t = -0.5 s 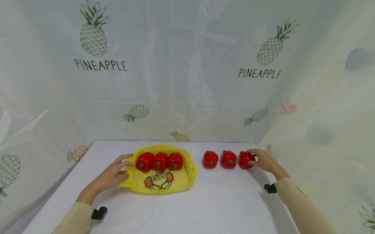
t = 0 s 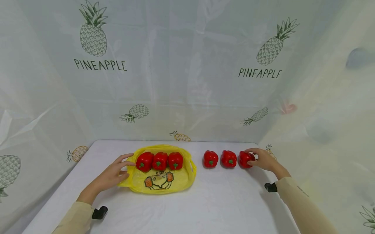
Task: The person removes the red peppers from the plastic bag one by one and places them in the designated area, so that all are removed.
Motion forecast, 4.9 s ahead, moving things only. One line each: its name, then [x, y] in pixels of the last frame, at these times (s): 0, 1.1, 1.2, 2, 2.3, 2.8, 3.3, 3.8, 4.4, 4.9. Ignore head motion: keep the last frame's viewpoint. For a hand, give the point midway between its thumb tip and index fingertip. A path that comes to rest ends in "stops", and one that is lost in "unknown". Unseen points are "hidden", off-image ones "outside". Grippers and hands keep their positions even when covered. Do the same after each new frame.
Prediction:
right hand: [249, 159] [221, 151] [213, 151] [180, 159] [173, 162] [171, 163] [171, 163] [171, 165] [171, 166] [173, 168]

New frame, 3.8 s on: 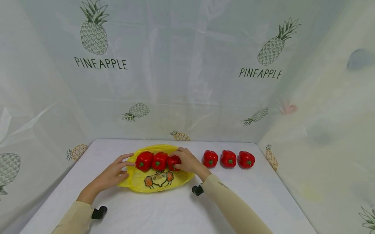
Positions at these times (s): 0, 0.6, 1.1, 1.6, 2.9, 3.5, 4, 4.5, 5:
red bell pepper: [174, 162] [175, 164] [177, 167] [185, 167] [210, 169] [215, 172] [217, 177] stops
right hand: [171, 164] [171, 166] [173, 167] [183, 169] [211, 173] [215, 176] [217, 180] stops

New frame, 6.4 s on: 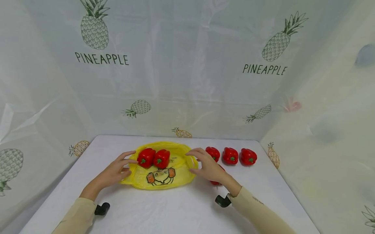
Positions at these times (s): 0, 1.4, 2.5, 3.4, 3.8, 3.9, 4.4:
red bell pepper: [162, 159] [162, 159] [161, 160] [169, 160] [174, 160] [177, 162] [196, 162]
right hand: [188, 164] [161, 157] [158, 160] [166, 159] [172, 160] [175, 161] [195, 163]

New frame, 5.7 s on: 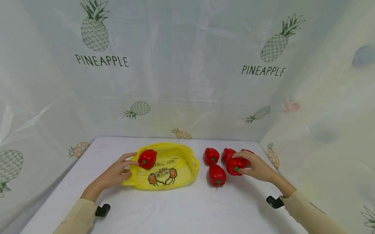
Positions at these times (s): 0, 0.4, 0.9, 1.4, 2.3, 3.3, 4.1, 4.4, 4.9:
red bell pepper: [235, 166] [237, 170] [237, 173] [237, 176] stops
right hand: [238, 167] [240, 172] [238, 175] [239, 177] [240, 178] [243, 172] [229, 159] [218, 154] [190, 151]

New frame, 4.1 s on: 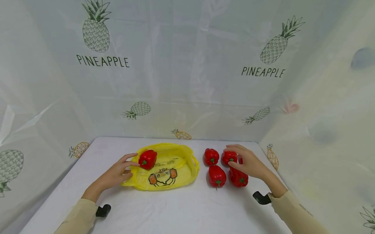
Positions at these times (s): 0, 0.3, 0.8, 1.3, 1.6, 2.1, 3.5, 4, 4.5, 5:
red bell pepper: [148, 159] [148, 159] [148, 159] [148, 159] [148, 159] [149, 159] [153, 162] [159, 162] [162, 162] [168, 162]
right hand: [229, 159] [218, 155] [190, 151] [167, 155] [158, 156] [149, 157] [150, 162] [157, 162] [159, 162] [166, 163]

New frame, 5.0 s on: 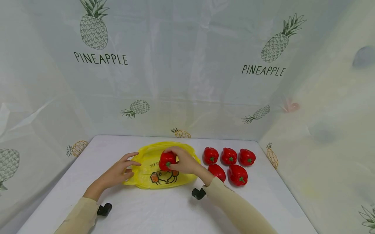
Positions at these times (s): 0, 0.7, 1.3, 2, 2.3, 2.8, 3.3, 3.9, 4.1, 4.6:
red bell pepper: [168, 161] [195, 158] [217, 156] [238, 157] [246, 159] [253, 165] [256, 170] [257, 174] stops
right hand: [165, 162] [194, 159] [219, 157] [241, 158] [248, 160] [255, 166] [258, 171] [259, 175] stops

